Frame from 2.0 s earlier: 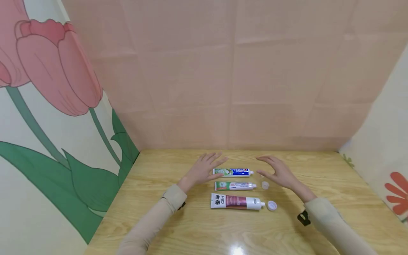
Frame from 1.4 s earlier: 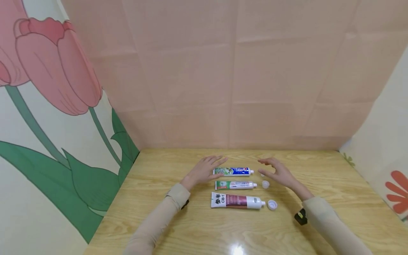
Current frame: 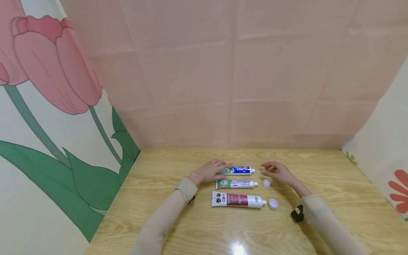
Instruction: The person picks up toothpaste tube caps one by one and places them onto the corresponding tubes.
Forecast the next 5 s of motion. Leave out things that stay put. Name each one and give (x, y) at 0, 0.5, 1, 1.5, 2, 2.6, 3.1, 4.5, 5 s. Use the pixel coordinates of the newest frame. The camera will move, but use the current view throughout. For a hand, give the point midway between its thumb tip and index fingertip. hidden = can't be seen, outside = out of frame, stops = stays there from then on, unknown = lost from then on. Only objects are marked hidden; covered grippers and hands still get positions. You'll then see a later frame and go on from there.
blue and green toothpaste tube: (235, 171) (235, 170) (236, 168) (236, 166) (235, 170) (235, 170) (235, 169) (236, 164) (236, 163)
small white cap: (264, 173) (264, 172) (265, 168) (264, 166) (265, 170) (266, 169) (265, 168) (262, 166) (259, 162)
left hand: (237, 171) (237, 172) (239, 169) (239, 167) (239, 171) (239, 171) (239, 169) (238, 164) (237, 162)

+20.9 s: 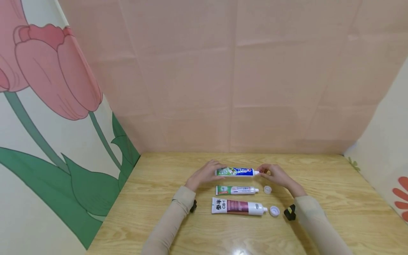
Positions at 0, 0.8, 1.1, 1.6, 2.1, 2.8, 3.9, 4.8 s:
left hand: (234, 173) (232, 175) (232, 176) (232, 175) (231, 175) (229, 175) (234, 183) (237, 191)
right hand: (266, 174) (265, 176) (265, 177) (266, 175) (266, 176) (270, 178) (272, 184) (274, 191)

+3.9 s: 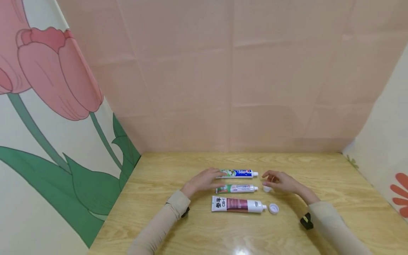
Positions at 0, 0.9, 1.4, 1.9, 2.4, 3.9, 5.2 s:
left hand: (233, 181) (236, 188) (238, 190) (239, 190) (239, 189) (239, 189) (236, 181)

